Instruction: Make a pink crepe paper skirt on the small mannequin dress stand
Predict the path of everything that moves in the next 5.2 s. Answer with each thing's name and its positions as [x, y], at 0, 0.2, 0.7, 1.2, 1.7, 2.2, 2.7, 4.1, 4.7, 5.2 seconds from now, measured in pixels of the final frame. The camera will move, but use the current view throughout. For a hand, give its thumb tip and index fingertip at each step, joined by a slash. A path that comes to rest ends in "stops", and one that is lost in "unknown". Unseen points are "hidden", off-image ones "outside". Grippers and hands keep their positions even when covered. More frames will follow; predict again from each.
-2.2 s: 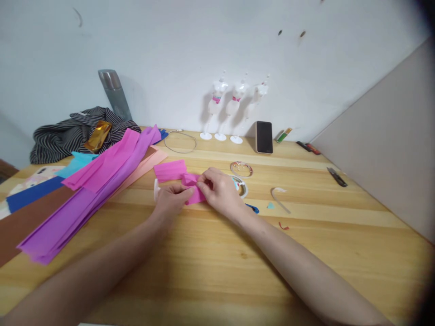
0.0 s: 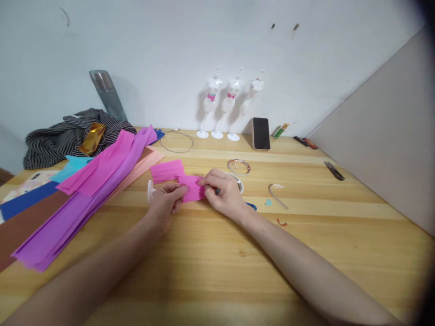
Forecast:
left hand: [191, 187]/[183, 195] [191, 187]/[183, 195] [191, 187]/[184, 198] [191, 187]/[183, 198] [188, 190]/[184, 198] [188, 189]/[184, 197] [186, 192]/[183, 197] [188, 185]/[181, 197] [189, 185]/[180, 198] [180, 182]/[180, 187]
right hand: [209, 188]/[197, 188] [209, 188]/[196, 187] [195, 185]/[194, 193] [195, 187]/[191, 191] [195, 184]/[194, 192] [194, 186]/[192, 193] [192, 190]/[185, 193] [214, 170]/[205, 172] [215, 171]/[207, 172] [234, 171]/[229, 170]

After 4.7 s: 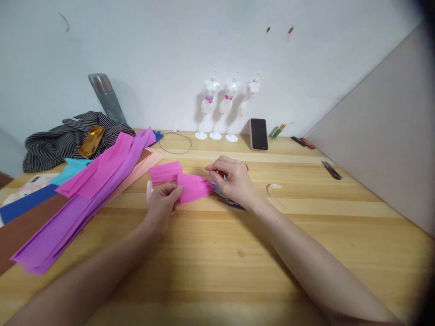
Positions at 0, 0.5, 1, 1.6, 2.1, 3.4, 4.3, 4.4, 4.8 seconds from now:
small mannequin stand with blue bodice and pink skirt: [194, 187] [197, 190] [197, 192] [203, 160] [222, 144] [204, 127] [214, 136] stops
blue thread snips: [232, 204] [232, 204] [232, 204] [232, 204] [232, 204] [239, 168] [235, 165] stops
left hand: [187, 186]/[178, 200] [178, 183]/[178, 188] [170, 195]/[170, 202] [188, 190]/[185, 194] [218, 174]/[208, 173] [211, 161]/[205, 165] [217, 171]/[211, 173] [217, 172]/[212, 173] [219, 175]/[213, 175]
right hand: [213, 172]/[205, 173] [232, 172]/[226, 171] [233, 170]/[232, 175] [246, 178]/[245, 183] unknown

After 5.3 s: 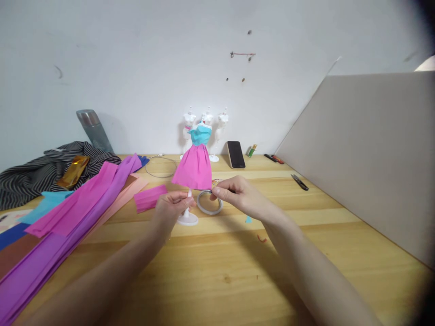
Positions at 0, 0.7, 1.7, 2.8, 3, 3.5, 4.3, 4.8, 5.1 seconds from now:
small mannequin stand with blue bodice and pink skirt: [195, 167] [195, 167] [189, 162] [193, 164] [194, 164] [195, 165] [194, 166] [174, 151] [175, 150]
blue thread snips: [210, 190] [210, 192] [215, 180] [214, 182] [214, 181] [213, 183] [213, 187] [212, 193] [212, 193]
left hand: [198, 199]/[195, 201] [198, 200]/[195, 202] [198, 193]/[194, 199] [200, 196]/[197, 205] [201, 197]/[198, 203] [201, 198]/[198, 205] [201, 198]/[197, 205] [187, 183]/[185, 189] [185, 182]/[185, 186]
right hand: [208, 190]/[214, 205] [208, 191]/[215, 205] [215, 186]/[213, 173] [214, 188]/[213, 176] [215, 187]/[214, 177] [215, 189]/[212, 178] [214, 191]/[213, 182] [217, 196]/[213, 188] [217, 196]/[211, 186]

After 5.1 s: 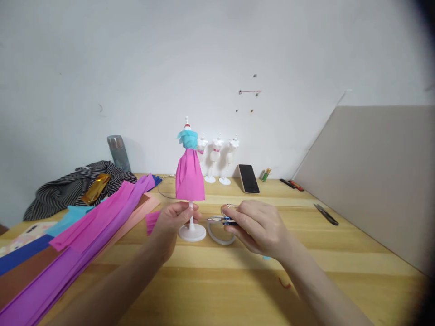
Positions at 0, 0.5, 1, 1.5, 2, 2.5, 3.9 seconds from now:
small mannequin stand with blue bodice and pink skirt: [190, 175] [189, 179] [197, 183] [198, 186] [178, 179] [183, 180] [199, 183]
blue thread snips: [224, 220] [223, 219] [224, 212] [229, 213] [193, 256] [204, 268] [204, 268]
left hand: [198, 207]/[197, 210] [199, 209]/[202, 215] [204, 213]/[209, 223] [203, 213]/[204, 225] [181, 202]/[183, 210] [185, 204]/[188, 213] [192, 206]/[196, 205]
right hand: [229, 224]/[224, 213] [226, 223]/[223, 212] [227, 218]/[225, 208] [230, 223]/[226, 204] [197, 258]/[199, 254] [197, 242]/[193, 244] [198, 214]/[198, 218]

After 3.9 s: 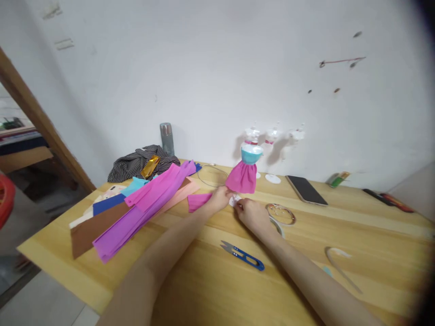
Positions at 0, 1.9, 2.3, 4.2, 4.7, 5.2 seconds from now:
small pink crepe paper piece: [198, 202] [241, 220] [243, 221] [232, 230] [237, 232] [214, 233]
light blue crepe paper strip: [134, 187] [134, 187] [134, 187] [151, 172] [235, 211] [261, 221]
left hand: [234, 196]/[238, 196] [238, 210]/[246, 215] [234, 202]/[252, 213] [149, 162]/[149, 159] [243, 171]/[239, 170] [243, 186]/[241, 192]
right hand: [240, 205]/[239, 210] [244, 221]/[243, 222] [244, 221]/[253, 233] [233, 230]/[247, 240] [237, 232]/[250, 241] [278, 200]/[252, 216]

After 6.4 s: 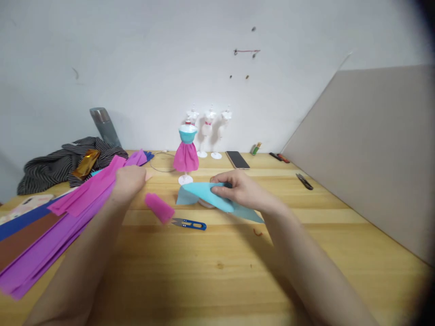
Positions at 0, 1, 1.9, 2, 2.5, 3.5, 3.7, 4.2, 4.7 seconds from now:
light blue crepe paper strip: [214, 198] [192, 193] [196, 186] [197, 186] [196, 181] [191, 221] [190, 224] [189, 235] [202, 226]
left hand: [153, 175]/[149, 181] [167, 191]/[166, 188] [191, 186]/[187, 190] [191, 187]/[186, 191] [188, 182]/[184, 187] [199, 185]/[204, 187] [211, 199]/[204, 204] [214, 200]/[204, 203] [216, 208]/[209, 210]
right hand: [211, 191]/[216, 199] [222, 182]/[223, 181] [220, 170]/[224, 176] [220, 169]/[221, 173] [225, 165]/[222, 166] [224, 164]/[215, 188] [221, 170]/[214, 194] [207, 190]/[214, 191] [213, 177]/[215, 174]

